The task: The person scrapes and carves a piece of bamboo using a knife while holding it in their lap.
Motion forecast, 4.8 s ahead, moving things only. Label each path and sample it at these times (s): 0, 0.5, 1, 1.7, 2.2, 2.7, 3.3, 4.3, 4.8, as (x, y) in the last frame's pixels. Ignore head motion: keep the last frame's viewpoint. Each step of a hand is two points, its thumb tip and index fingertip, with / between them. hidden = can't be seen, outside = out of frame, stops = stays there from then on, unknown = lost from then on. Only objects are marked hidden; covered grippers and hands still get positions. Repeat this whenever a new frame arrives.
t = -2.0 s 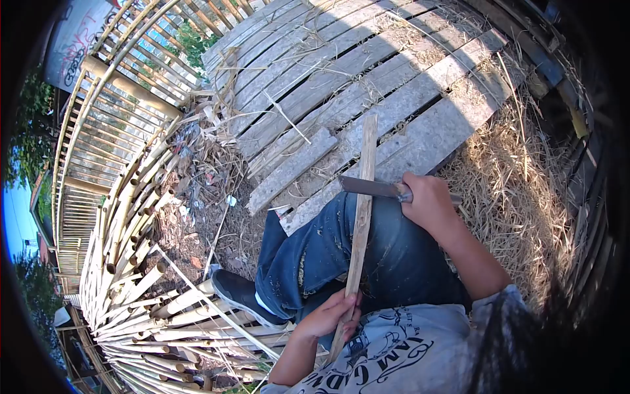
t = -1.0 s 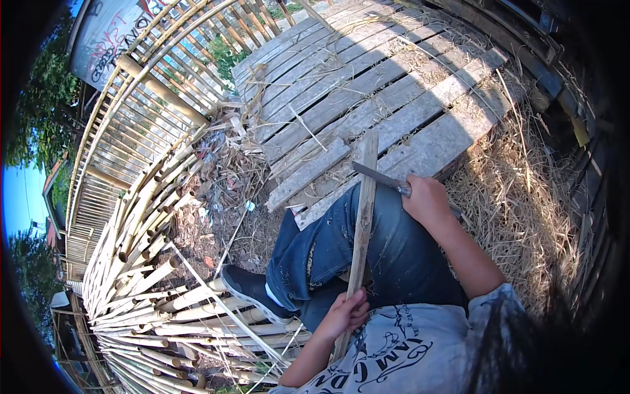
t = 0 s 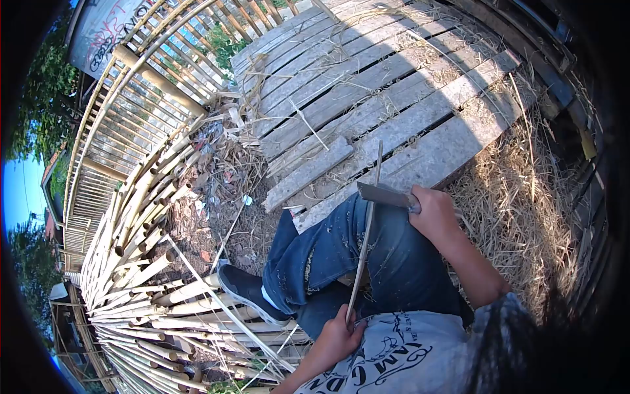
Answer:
flat bamboo strip: (365, 246) (383, 255) (380, 261) (381, 260) (382, 249) (383, 252) (386, 253) (371, 242) (375, 238)
broad-bladed knife: (402, 200) (408, 223) (411, 205) (409, 232) (416, 199) (423, 179) (433, 191) (411, 201) (411, 183)
left hand: (365, 322)/(353, 320) (364, 329)/(350, 327) (354, 332)/(348, 330) (362, 329)/(352, 332) (369, 324)/(356, 333) (370, 325)/(360, 332) (370, 323)/(361, 329) (356, 305)/(347, 307) (358, 303)/(349, 306)
right hand: (413, 204)/(415, 199) (414, 223)/(421, 222) (416, 211)/(420, 204) (417, 230)/(422, 224) (426, 200)/(428, 194) (430, 182)/(435, 171) (428, 204)/(435, 198) (418, 199)/(411, 217) (416, 175)/(414, 207)

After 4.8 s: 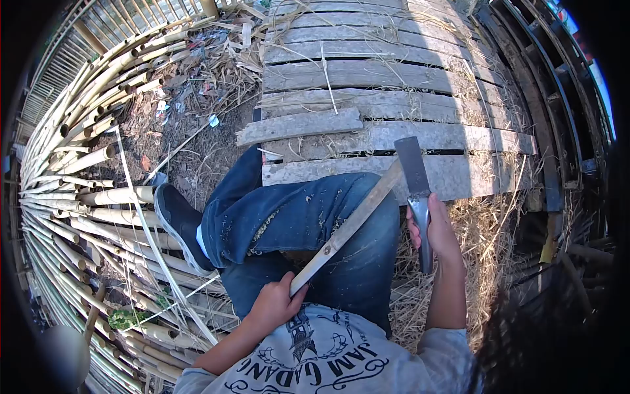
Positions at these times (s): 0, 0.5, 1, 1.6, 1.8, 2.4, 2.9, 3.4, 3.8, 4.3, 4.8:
broad-bladed knife: (418, 197) (395, 218) (413, 205) (389, 233) (377, 237) (371, 247) (375, 246) (374, 256) (382, 247) (434, 203) (387, 227)
right hand: (428, 194)/(408, 221) (409, 215)/(399, 240) (424, 202)/(410, 225) (403, 230)/(392, 254) (389, 235)/(381, 260) (384, 247)/(375, 265) (383, 250)/(367, 267) (363, 273)/(381, 257) (372, 262)/(397, 254) (413, 215)/(432, 221) (375, 244)/(406, 222)

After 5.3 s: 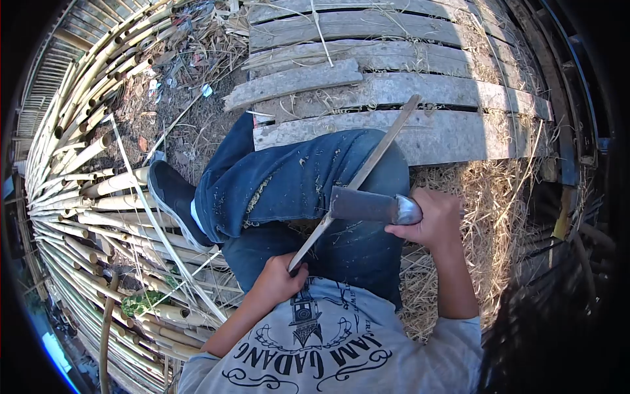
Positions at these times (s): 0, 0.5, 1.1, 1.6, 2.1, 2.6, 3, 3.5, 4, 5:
broad-bladed knife: (392, 209) (409, 169) (397, 179) (407, 165) (399, 168) (389, 176) (398, 158) (396, 169) (403, 163) (397, 157)
right hand: (385, 226)/(418, 206) (394, 192)/(425, 187) (382, 204)/(415, 193) (389, 191)/(421, 184) (386, 187)/(423, 181) (376, 199)/(411, 179) (386, 180)/(422, 167) (385, 186)/(421, 174) (387, 192)/(422, 178) (388, 174)/(421, 166)

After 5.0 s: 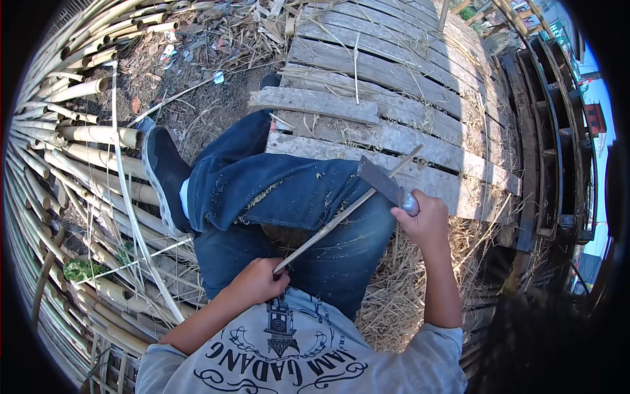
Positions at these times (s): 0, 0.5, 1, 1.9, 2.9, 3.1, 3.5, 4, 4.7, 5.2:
broad-bladed knife: (399, 195) (406, 192) (405, 227) (384, 216) (387, 193) (388, 192) (398, 182) (409, 169) (418, 163) (445, 152)
right hand: (390, 206)/(414, 207) (405, 190)/(423, 195) (405, 230)/(393, 239) (375, 225)/(404, 223) (377, 205)/(407, 197) (377, 208)/(407, 201) unknown

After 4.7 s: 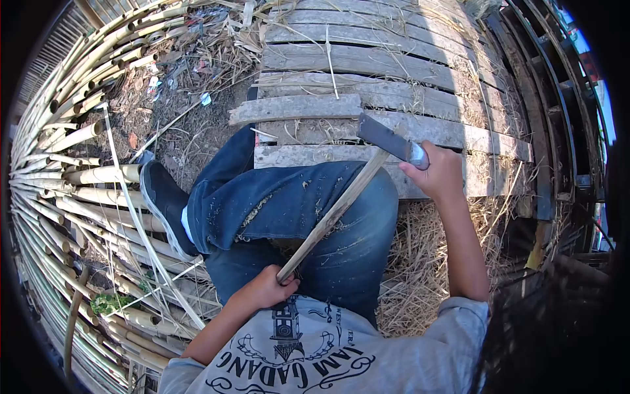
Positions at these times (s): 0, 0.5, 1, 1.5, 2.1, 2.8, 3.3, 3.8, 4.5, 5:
flat bamboo strip: (342, 205) (339, 204) (320, 212) (318, 212) (322, 215) (332, 212) stops
broad-bladed knife: (408, 151) (437, 133) (385, 213) (392, 211) (393, 211) (386, 212) (402, 177) (411, 149) (373, 221) (381, 203)
left hand: (299, 285)/(279, 288) (298, 283)/(279, 287) (303, 280)/(283, 286) (291, 267)/(285, 280) (301, 268)/(298, 274) (302, 269)/(296, 276) (303, 268)/(296, 279) (303, 269)/(296, 278) (298, 269)/(289, 285) (296, 269)/(288, 286)
right hand: (388, 177)/(417, 167) (416, 155)/(436, 165) (374, 228)/(397, 226) (380, 222)/(397, 222) (380, 222)/(395, 216) (377, 230)/(409, 221) (393, 194)/(418, 187) (401, 162)/(425, 169) (370, 239)/(403, 225) (377, 220)/(407, 211)

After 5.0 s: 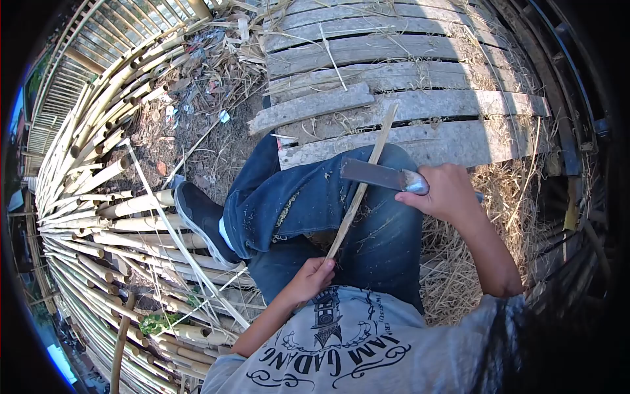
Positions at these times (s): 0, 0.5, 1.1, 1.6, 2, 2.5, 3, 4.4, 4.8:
flat bamboo strip: (359, 195) (357, 192) (361, 191) (359, 193) (358, 194) (358, 193) (361, 202) (378, 198) (384, 196)
broad-bladed knife: (403, 180) (400, 162) (402, 158) (403, 154) (414, 133) (398, 148) (488, 139) (431, 175) (433, 177)
left hand: (332, 258)/(326, 277) (331, 255)/(325, 275) (331, 255)/(326, 276) (333, 257)/(327, 273) (332, 261)/(326, 277) (333, 255)/(329, 272) (334, 263)/(329, 280) (352, 254)/(336, 275) (354, 252)/(342, 268)
right hand: (400, 198)/(429, 185) (392, 179)/(425, 165) (396, 179)/(427, 162) (397, 172)/(431, 156) (402, 156)/(434, 148) (392, 166)/(422, 149) (491, 128)/(488, 157) (419, 184)/(421, 183) (416, 186)/(421, 190)

